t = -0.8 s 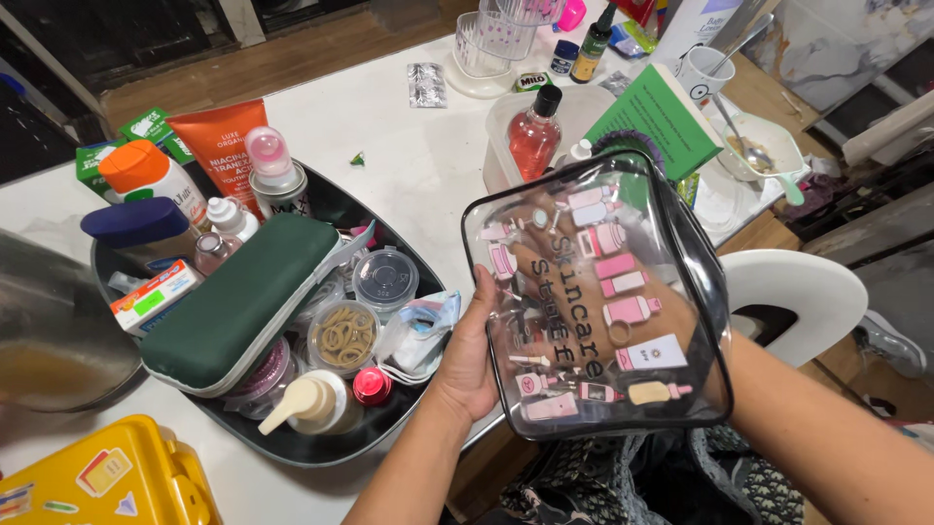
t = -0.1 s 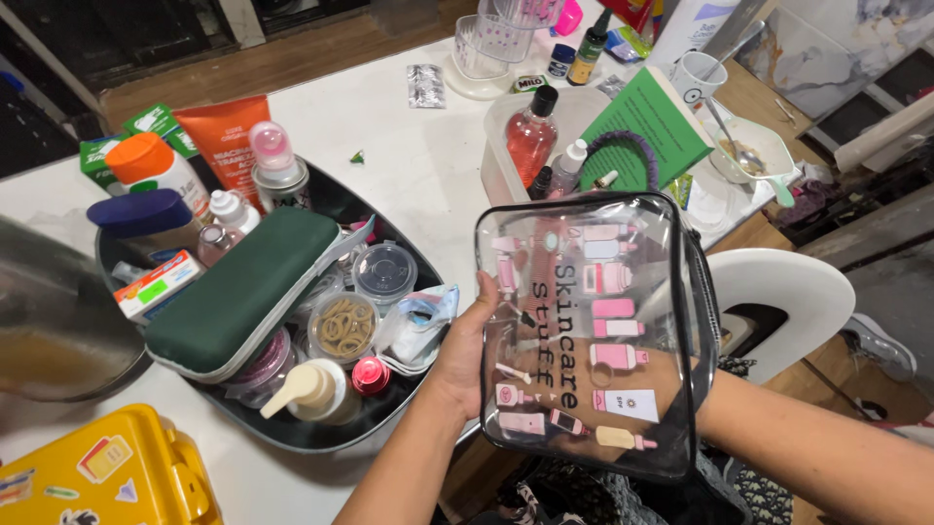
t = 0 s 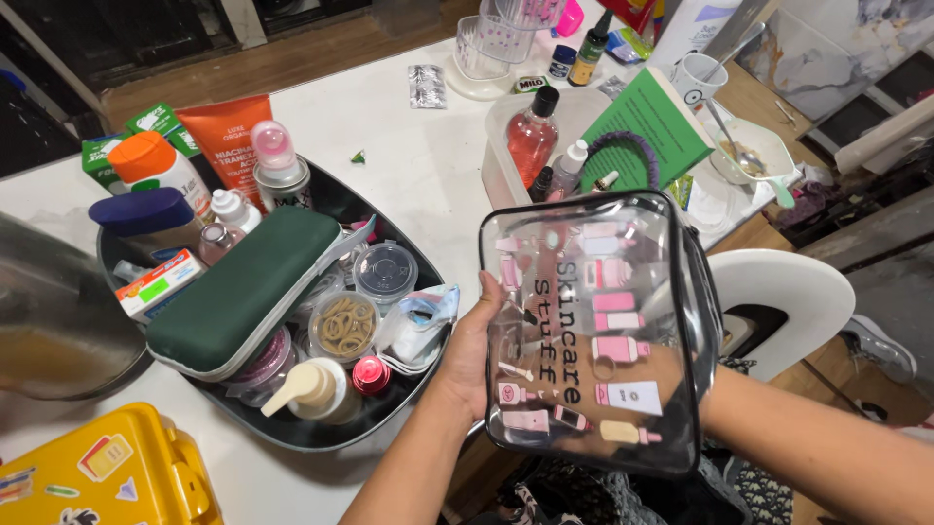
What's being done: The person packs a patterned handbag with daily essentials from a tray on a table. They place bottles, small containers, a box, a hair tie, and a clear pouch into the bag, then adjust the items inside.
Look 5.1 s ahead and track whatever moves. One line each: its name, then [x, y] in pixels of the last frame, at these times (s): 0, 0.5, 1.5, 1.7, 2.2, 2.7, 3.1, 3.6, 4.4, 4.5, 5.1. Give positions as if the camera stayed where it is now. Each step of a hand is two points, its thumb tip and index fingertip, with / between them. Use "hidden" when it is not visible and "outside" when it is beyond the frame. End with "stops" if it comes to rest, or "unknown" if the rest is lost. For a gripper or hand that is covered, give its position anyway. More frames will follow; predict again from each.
clear printed skincare pouch: [594, 332] [574, 254] [590, 278] [605, 285] [729, 253] [728, 389] [728, 444] stops
dark tray full of toiletries: [276, 305] [276, 305] [276, 305] [276, 305] [276, 305] [276, 305] [276, 305] [292, 311] [404, 337] [404, 344] [354, 285]
translucent plastic bin with bottles and green book: [569, 163] [569, 163] [569, 163] [569, 163] [569, 163] [569, 163] [569, 163] [569, 163] [598, 226] [563, 232] [537, 244]
left hand: [480, 269]/[550, 296] [454, 250]/[515, 251] [469, 274]/[527, 274] [476, 278]/[532, 278] [522, 263]/[557, 251] [551, 268]/[559, 253] [565, 274]/[568, 250] [504, 306]/[442, 276] [545, 419]/[537, 358] [551, 425]/[538, 365] [357, 285]/[358, 256]
right hand: [590, 434]/[557, 396] [614, 247]/[606, 194] [594, 258]/[593, 217] [623, 242]/[615, 205] [779, 263]/[809, 200] unknown

